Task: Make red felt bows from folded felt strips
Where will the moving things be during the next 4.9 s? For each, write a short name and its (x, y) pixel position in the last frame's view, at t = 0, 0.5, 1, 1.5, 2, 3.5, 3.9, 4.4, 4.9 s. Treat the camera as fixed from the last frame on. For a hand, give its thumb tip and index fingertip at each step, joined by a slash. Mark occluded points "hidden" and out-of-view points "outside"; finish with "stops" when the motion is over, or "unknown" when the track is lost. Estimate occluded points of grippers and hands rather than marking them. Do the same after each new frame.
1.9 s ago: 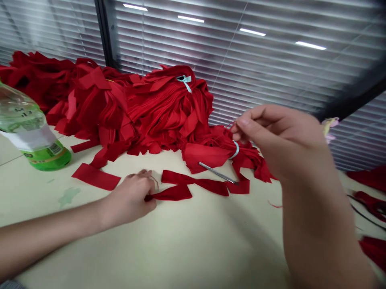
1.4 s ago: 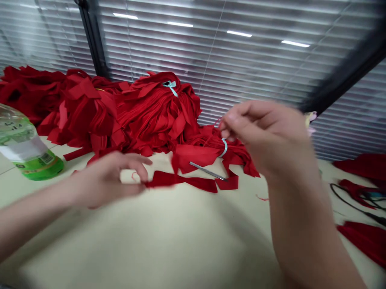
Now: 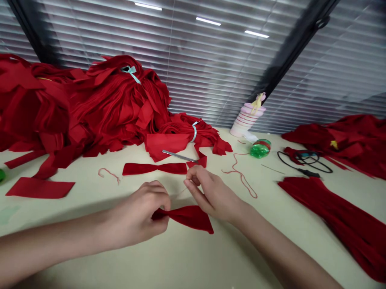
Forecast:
folded red felt bow strip: (168, 214) (167, 213) (175, 214) (172, 214) (173, 210) (164, 180) (167, 181) (178, 215) (175, 220)
thin red tying thread: (181, 193) (193, 178) (177, 196) (203, 175) (178, 198) (171, 191) (175, 187) (180, 204) (182, 204)
left hand: (160, 215)/(162, 220) (158, 214)/(160, 220) (169, 216)/(174, 221) (167, 215)/(170, 220) (167, 210)/(170, 216) (167, 180)/(162, 183) (169, 182)/(170, 186) (177, 216)/(177, 217) (166, 225)/(169, 228)
right hand: (189, 183)/(188, 184) (204, 172)/(203, 179) (185, 196)/(184, 206) (211, 157)/(219, 165) (186, 192)/(185, 203) (179, 200)/(191, 212) (183, 195)/(194, 199) (180, 196)/(190, 202) (182, 192)/(196, 201)

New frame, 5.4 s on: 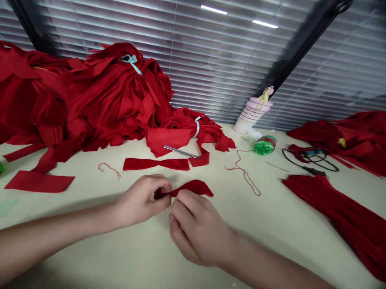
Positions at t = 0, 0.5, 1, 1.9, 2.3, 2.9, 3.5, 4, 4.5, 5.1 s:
folded red felt bow strip: (171, 193) (168, 179) (174, 201) (170, 192) (171, 186) (173, 203) (176, 208) (171, 195) (170, 186) (175, 209)
thin red tying thread: (171, 200) (174, 188) hidden hidden (173, 193) hidden hidden hidden (172, 194) hidden
left hand: (168, 198)/(165, 201) (170, 180)/(169, 184) (174, 203)/(172, 204) (166, 195)/(163, 200) (170, 189)/(168, 194) (176, 206)/(171, 206) (170, 209)/(170, 218) (168, 202)/(162, 207) (166, 190)/(166, 195) (175, 212)/(173, 212)
right hand: (175, 219)/(174, 226) (182, 200)/(192, 206) (182, 195)/(192, 205) (174, 210)/(173, 211) (177, 201)/(191, 208) (181, 208)/(197, 214) (185, 208)/(194, 214) (174, 212)/(172, 210) (177, 202)/(191, 211) (181, 208)/(194, 218)

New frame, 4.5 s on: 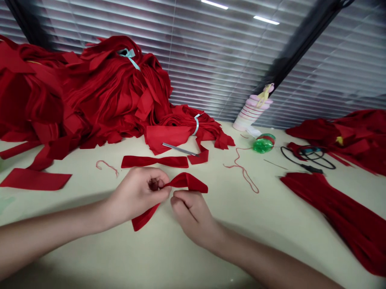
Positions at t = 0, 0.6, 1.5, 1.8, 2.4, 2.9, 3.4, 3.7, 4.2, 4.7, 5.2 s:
folded red felt bow strip: (169, 184) (174, 207) (166, 192) (169, 191) (171, 183) (171, 182) (169, 180) (171, 182) (173, 216) (172, 217) (168, 197)
left hand: (165, 188)/(165, 193) (174, 210)/(172, 210) (161, 198)/(159, 203) (165, 196)/(162, 200) (174, 184)/(173, 187) (173, 183)/(170, 187) (172, 178)/(170, 181) (172, 182)/(171, 184) (170, 223)/(172, 221) (163, 220)/(165, 225) (162, 201)/(165, 205)
right hand: (176, 199)/(190, 208) (180, 205)/(193, 215) (171, 213)/(168, 220) (175, 201)/(177, 213) (178, 195)/(178, 208) (183, 192)/(183, 205) (177, 191)/(176, 192) (176, 191)/(177, 203) (179, 217)/(188, 216) (178, 212)/(183, 219) (175, 202)/(176, 209)

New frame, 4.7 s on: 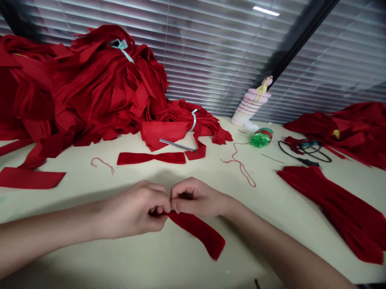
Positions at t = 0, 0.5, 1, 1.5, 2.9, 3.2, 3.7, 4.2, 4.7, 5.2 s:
folded red felt bow strip: (168, 213) (164, 193) (167, 180) (172, 222) (166, 172) (165, 174) (168, 179) (172, 178) stops
left hand: (159, 216)/(160, 221) (158, 197)/(161, 201) (168, 181)/(166, 185) (171, 225)/(169, 219) (168, 172)/(165, 175) (167, 176)/(164, 181) (169, 182)/(174, 183) (168, 180)/(172, 184) (172, 181)/(170, 186) (171, 179)/(166, 188)
right hand: (174, 207)/(179, 214) (171, 198)/(173, 205) (174, 192)/(178, 202) (175, 181)/(184, 190) (173, 185)/(167, 178) (170, 186)/(169, 190) (170, 182)/(174, 191) (171, 177)/(174, 187) (172, 177)/(174, 188) (172, 178)/(179, 187)

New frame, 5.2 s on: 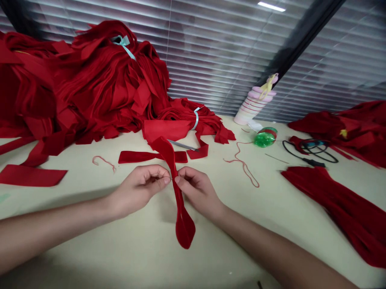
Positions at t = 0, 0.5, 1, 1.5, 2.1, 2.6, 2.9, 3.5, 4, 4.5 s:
folded red felt bow strip: (175, 178) (173, 180) (172, 183) (172, 182) (173, 181) (173, 181) (173, 181) (173, 183) (172, 184) (170, 185)
left hand: (172, 178)/(168, 187) (172, 180)/(169, 188) (170, 182)/(169, 188) (171, 179)/(171, 185) (172, 181)/(172, 184) (173, 179)/(172, 187) (172, 178)/(171, 188) (175, 183)/(171, 190) (174, 183)/(170, 190) (170, 186)/(169, 190)
right hand: (174, 177)/(181, 186) (172, 180)/(179, 186) (168, 184)/(180, 186) (169, 185)/(178, 186) (172, 184)/(179, 184) (173, 185)/(180, 184) (172, 184)/(179, 181) (173, 186)/(180, 185) (171, 187)/(179, 186) (170, 190)/(177, 188)

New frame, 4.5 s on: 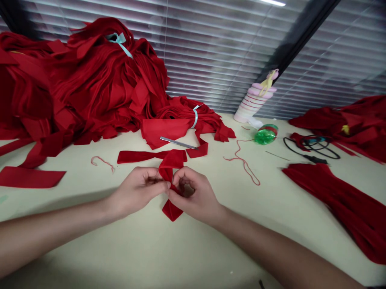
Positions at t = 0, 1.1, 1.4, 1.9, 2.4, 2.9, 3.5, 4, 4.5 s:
left hand: (169, 185)/(168, 189) (174, 182)/(165, 191) (173, 183)/(165, 191) (173, 183)/(164, 191) (174, 180)/(165, 187) (172, 177)/(166, 184) (168, 169)/(166, 183) stops

